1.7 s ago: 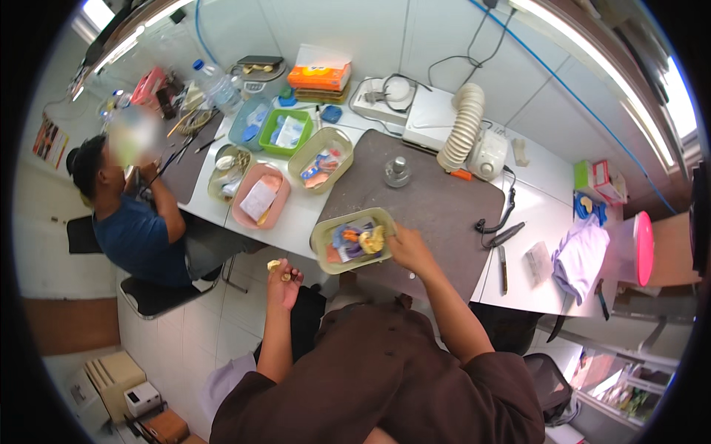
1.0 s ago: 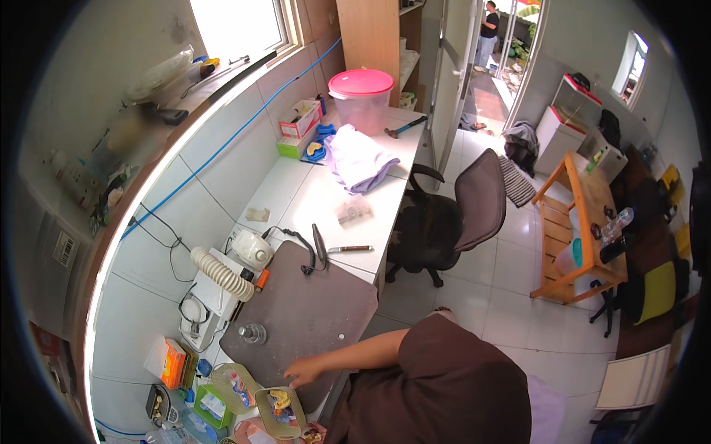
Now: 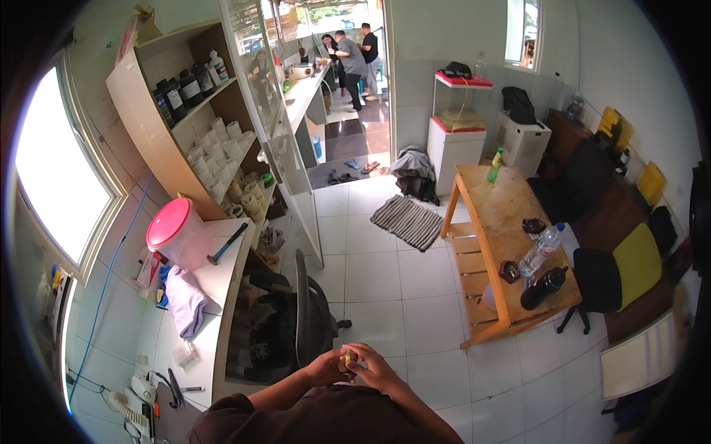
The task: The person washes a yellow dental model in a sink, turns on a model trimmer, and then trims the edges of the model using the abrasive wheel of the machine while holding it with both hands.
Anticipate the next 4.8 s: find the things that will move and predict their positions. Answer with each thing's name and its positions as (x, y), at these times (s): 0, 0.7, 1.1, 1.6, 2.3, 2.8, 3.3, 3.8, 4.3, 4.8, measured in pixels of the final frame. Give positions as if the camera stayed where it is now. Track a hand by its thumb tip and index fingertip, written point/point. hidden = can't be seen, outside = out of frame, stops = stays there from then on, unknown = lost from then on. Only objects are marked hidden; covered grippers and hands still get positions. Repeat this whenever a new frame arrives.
yellow dental model: (344, 361) (456, 243) (412, 178) (357, 155) (319, 122) (307, 111) (288, 102) stops
grey flexible hose: hidden hidden hidden hidden (277, 107) (277, 107) (277, 107) (277, 107) (281, 124) (283, 122)
left hand: (346, 349)/(359, 357) (395, 243)/(394, 247) (357, 284)/(359, 290) (329, 226)/(333, 231) (299, 183)/(304, 191) (282, 153)/(286, 161) (289, 108)/(291, 115) (290, 105)/(289, 108) stops
right hand: (352, 361)/(350, 345) (459, 235)/(454, 236) (410, 170)/(408, 178) (351, 152)/(354, 155) (315, 121)/(317, 123) (303, 111)/(305, 112) (287, 99)/(288, 104) (286, 102)/(286, 107) (270, 116)/(269, 115) (271, 113)/(269, 113)

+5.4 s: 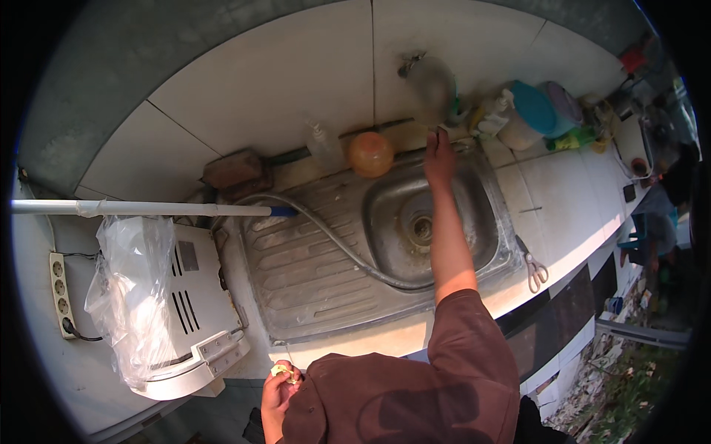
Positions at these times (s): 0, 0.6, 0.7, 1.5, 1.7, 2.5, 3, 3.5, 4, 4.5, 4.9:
yellow dental model: (283, 372) (287, 359) (286, 358) (290, 358) (292, 356) (293, 354) (293, 358) (292, 372) (289, 375) (300, 363) (327, 329)
grey flexible hose: (370, 270) (369, 271) (369, 265) (371, 251) (373, 252) (376, 243) (387, 248) stops
metal tap handle: (438, 75) (438, 75) (438, 75) (438, 75) (438, 75) (438, 75) (434, 66) (426, 65) stops
left hand: (287, 375)/(288, 368) (290, 362)/(290, 358) (291, 361)/(291, 357) (293, 358)/(294, 355) (294, 357)/(296, 354) (298, 354)/(299, 353) (298, 360)/(298, 357) (296, 374)/(297, 371) (293, 376)/(294, 374) (303, 361)/(302, 357) (332, 348)/(334, 322)
right hand: (433, 133)/(438, 125) (433, 126)/(439, 129) (433, 124)/(435, 130) (434, 131)/(431, 136) (437, 130)/(434, 141) (446, 120)/(431, 140) (425, 63)/(434, 57) (416, 60)/(417, 57) (418, 59)/(417, 55) (339, 281)/(335, 276) (323, 317)/(318, 317)

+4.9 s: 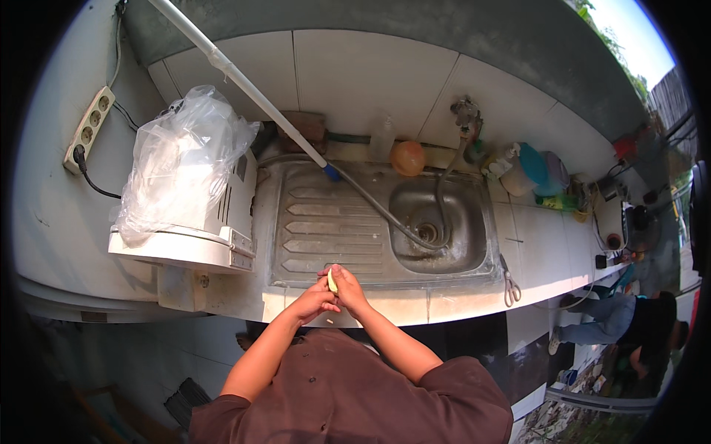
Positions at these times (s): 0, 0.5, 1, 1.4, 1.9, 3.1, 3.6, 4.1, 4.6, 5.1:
yellow dental model: (332, 282) (366, 278) (369, 275) (369, 270) (377, 264) (373, 265) (372, 266) (396, 252) (481, 131) hidden
left hand: (334, 297)/(340, 278) (229, 371)/(234, 371) (242, 379)/(243, 376) (254, 384)/(255, 382) (265, 367)/(265, 366) (266, 365)/(267, 365) (267, 364)/(267, 364) (258, 368)/(259, 367) (259, 378)/(261, 377) (255, 376)/(256, 374)
right hand: (335, 267)/(325, 271) (372, 263)/(362, 269) (373, 262)/(365, 269) (373, 257)/(366, 264) (378, 248)/(371, 258) (374, 251)/(368, 259) (373, 253)/(367, 260) (402, 232)/(394, 241) (474, 123)/(478, 126) (470, 108)/(478, 103)

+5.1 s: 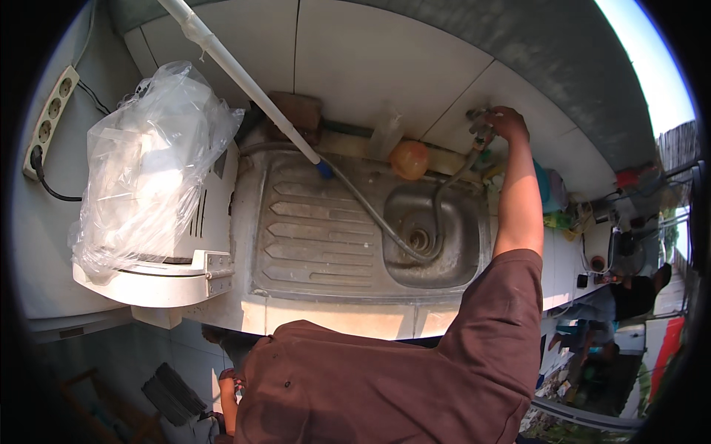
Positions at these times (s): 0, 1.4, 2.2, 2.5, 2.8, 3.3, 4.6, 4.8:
left hand: (232, 372)/(233, 369) (250, 374)/(250, 373) (260, 377)/(260, 378) stops
right hand: (487, 116)/(495, 111) (496, 118)/(499, 109) (501, 113)/(505, 104) (498, 113)/(502, 103) stops

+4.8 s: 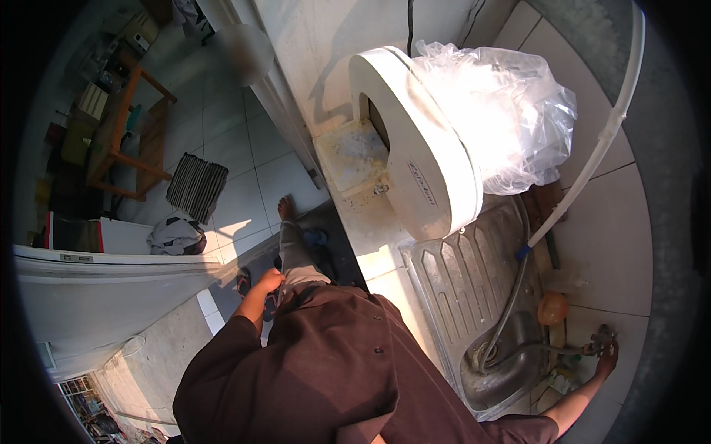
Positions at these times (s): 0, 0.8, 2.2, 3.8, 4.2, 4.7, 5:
yellow dental model: hidden hidden hidden (449, 304) (422, 291) (371, 237) (356, 178)
left hand: (284, 278)/(282, 277) (286, 277)/(284, 277) (414, 73)/(419, 83) (430, 70)/(430, 87) (282, 93)/(302, 90) (351, 232)/(358, 216) (345, 173)/(357, 166)
right hand: (609, 342)/(615, 341) (611, 340)/(617, 341) (465, 315)/(455, 320) (458, 291)/(452, 291) (422, 289)/(428, 272) (365, 245)/(385, 221) (349, 194)/(369, 184)

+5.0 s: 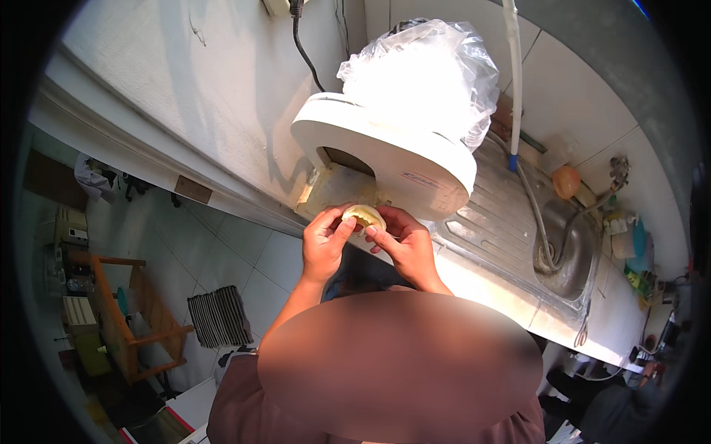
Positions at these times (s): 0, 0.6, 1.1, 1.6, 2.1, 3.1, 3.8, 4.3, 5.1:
yellow dental model: (363, 216) (344, 182) (351, 174) (347, 178) (342, 177) (346, 176) stops
left hand: (353, 220)/(356, 207) (336, 183)/(339, 180) (342, 173)/(342, 175) stops
right hand: (370, 232)/(374, 212) (353, 195)/(357, 184) (362, 183)/(363, 182) (359, 188)/(358, 181) (357, 186)/(355, 183) (359, 184)/(355, 183) (359, 184)/(357, 184) (358, 185)/(356, 184) (351, 196)/(355, 189)

